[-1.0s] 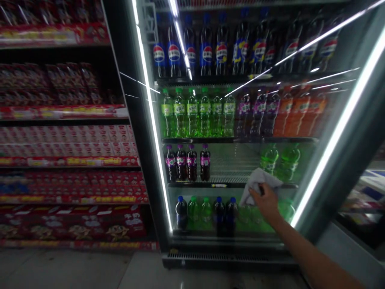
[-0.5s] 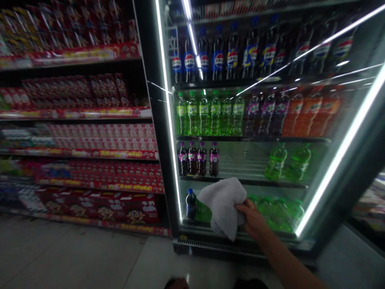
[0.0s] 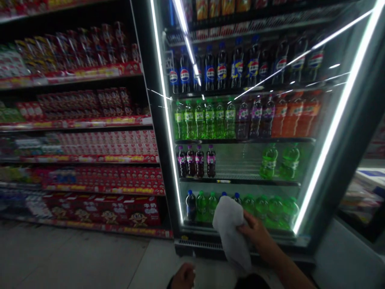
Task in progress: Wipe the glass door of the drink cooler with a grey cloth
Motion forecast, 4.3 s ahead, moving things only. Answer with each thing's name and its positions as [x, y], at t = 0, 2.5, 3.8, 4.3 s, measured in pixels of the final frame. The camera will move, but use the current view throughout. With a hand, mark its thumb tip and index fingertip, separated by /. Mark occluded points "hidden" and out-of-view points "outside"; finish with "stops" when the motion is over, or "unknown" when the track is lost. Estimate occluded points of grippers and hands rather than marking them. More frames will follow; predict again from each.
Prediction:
grey cloth: [231, 230] [227, 286] [219, 270] [222, 286]
right hand: [237, 226]/[232, 216] [233, 239]/[231, 242] unknown

